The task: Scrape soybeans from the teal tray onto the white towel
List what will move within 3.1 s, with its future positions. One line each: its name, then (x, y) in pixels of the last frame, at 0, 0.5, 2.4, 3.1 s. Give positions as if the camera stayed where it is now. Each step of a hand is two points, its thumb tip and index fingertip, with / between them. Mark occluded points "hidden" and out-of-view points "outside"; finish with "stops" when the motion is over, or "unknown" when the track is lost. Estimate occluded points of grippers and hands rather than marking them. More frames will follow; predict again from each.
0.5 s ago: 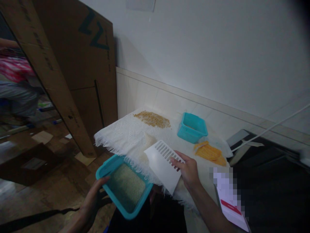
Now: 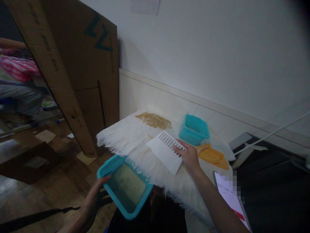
white slotted scraper: (167, 151) (158, 152) (177, 162) (171, 167)
right hand: (173, 146)/(173, 140) (164, 147)/(164, 141) (184, 157)/(185, 152) (178, 160)/(178, 154)

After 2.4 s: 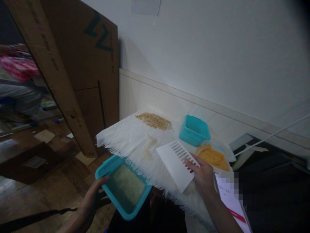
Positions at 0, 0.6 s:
white slotted scraper: (177, 163) (171, 168)
right hand: (184, 158)/(185, 153) (178, 161)/(178, 155)

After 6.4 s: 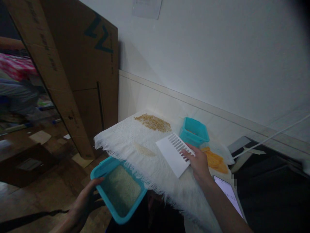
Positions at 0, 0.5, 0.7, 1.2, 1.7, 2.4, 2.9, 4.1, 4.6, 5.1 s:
teal tray with rice: hidden (120, 189) (120, 189) (120, 190) (120, 190) (120, 189) (119, 188) (112, 182) (109, 180) (106, 179)
white slotted scraper: (175, 153) (168, 166) (164, 173) (170, 157) (156, 178) (157, 167) (162, 150) (145, 149) (144, 140) (141, 139)
pile of white rice: (144, 150) (144, 150) (142, 154) (142, 150) (138, 153) (137, 154) hidden hidden hidden hidden
right hand: (181, 148)/(183, 144) (174, 159)/(174, 154) (170, 165)/(169, 159) (178, 152)/(179, 147) (164, 168)/(163, 160) (163, 160)/(163, 153) (168, 145)/(169, 140) (150, 143)/(151, 138) (149, 135)/(151, 131) (147, 136)/(149, 131)

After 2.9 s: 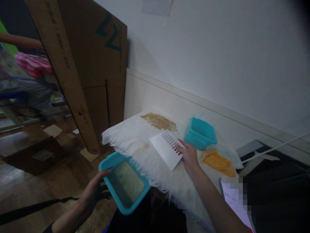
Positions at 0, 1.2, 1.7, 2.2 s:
teal tray with rice: (124, 183) (117, 176) (114, 174) (112, 173)
white slotted scraper: (167, 149) (150, 146) (150, 138) (146, 137)
left hand: (111, 168)/(113, 174) (103, 164)/(105, 170) (100, 163)/(103, 168) (98, 163)/(100, 168)
right hand: (174, 144)/(175, 139) (156, 141)/(157, 136) (154, 133)/(157, 129) (153, 134)/(154, 129)

